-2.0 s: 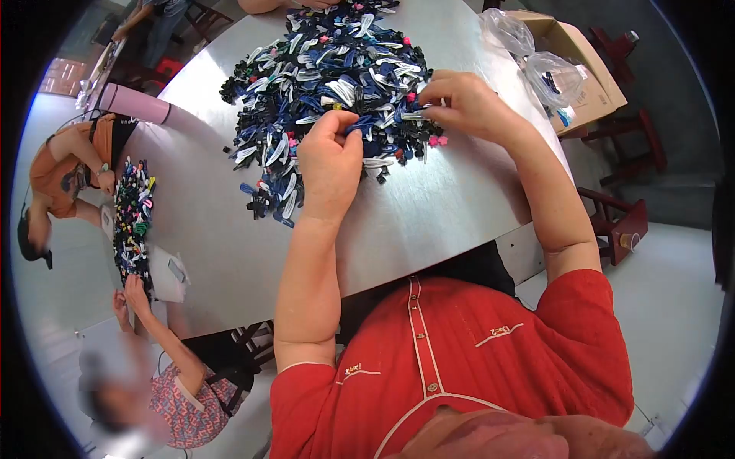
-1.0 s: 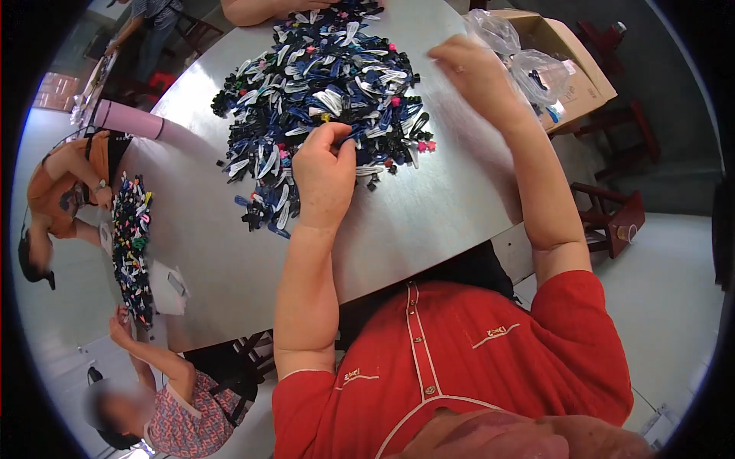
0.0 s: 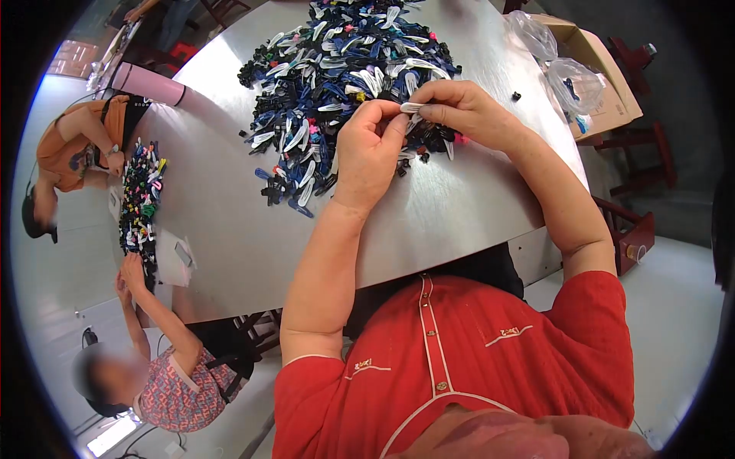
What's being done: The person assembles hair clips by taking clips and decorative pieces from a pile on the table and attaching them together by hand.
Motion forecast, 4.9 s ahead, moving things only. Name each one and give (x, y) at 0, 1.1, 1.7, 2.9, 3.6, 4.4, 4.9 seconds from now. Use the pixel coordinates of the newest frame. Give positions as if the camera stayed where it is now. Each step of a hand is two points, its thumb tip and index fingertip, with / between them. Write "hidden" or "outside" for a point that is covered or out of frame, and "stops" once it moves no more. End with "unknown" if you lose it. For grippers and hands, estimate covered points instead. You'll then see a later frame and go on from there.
light gray snap hair clip: (411, 108) hidden (418, 116) (394, 111) (443, 134) hidden hidden
dark snap hair clip: hidden hidden (561, 60) (484, 94) (476, 104) (467, 116) (467, 116)
left hand: (403, 117)/(402, 111) (402, 120)/(400, 122) (423, 138)/(418, 133) (386, 121)/(386, 118) (438, 142)/(429, 138) (392, 121)/(388, 110) (388, 108)/(380, 111)
right hand: (423, 110)/(411, 109) (459, 93)/(451, 78) (574, 64)/(578, 65) (505, 93)/(506, 88) (465, 126)/(454, 117) (495, 98)/(492, 96) (586, 66)/(591, 72)

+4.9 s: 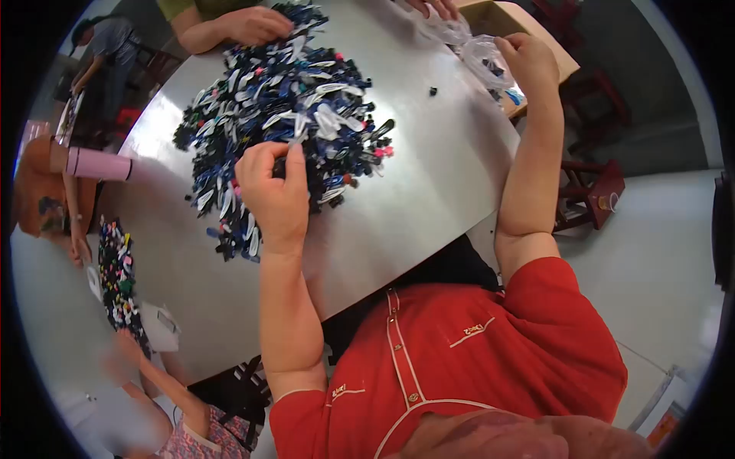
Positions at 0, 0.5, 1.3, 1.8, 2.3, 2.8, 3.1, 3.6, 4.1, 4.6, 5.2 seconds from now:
light gray snap hair clip: (297, 140) (333, 148) hidden hidden hidden hidden hidden hidden hidden hidden hidden
gray snap hair clip: hidden hidden hidden hidden (300, 144) (316, 143) (328, 145) (301, 140) (336, 138) hidden hidden
left hand: (295, 148)/(289, 153) (323, 153)/(316, 156) (259, 155)/(255, 157) (301, 159)/(284, 167) (289, 150)/(291, 145) (308, 149)/(308, 153) (319, 150)/(317, 157) (295, 145)/(296, 152) (333, 154)/(330, 148) (336, 167)/(331, 161) (339, 164)/(332, 156)
right hand: (496, 38)/(505, 41) (350, 145)/(340, 139) (463, 41)/(464, 37) (345, 122)/(334, 112) (472, 41)/(472, 34) (339, 145)/(330, 132) (354, 120)/(349, 114) (475, 37)/(481, 35) (351, 133)/(351, 127) (498, 45)/(504, 41) (349, 146)/(340, 139)

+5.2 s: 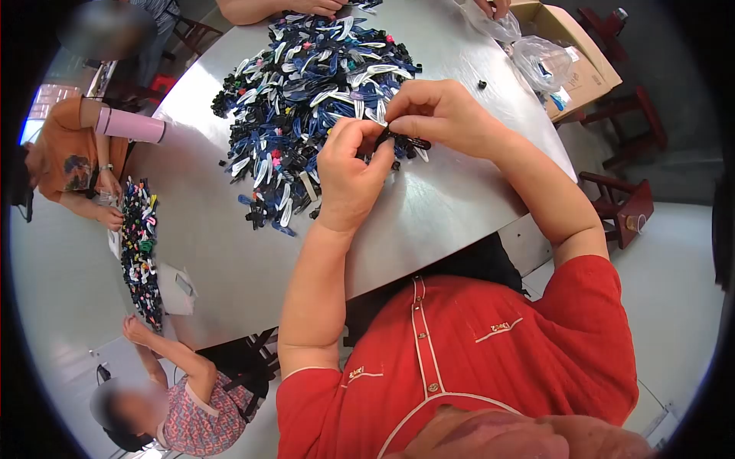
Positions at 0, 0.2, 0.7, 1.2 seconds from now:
right hand: (398, 126)/(390, 118) (406, 127)/(397, 122) (532, 44)/(532, 38) (406, 133)/(401, 124)

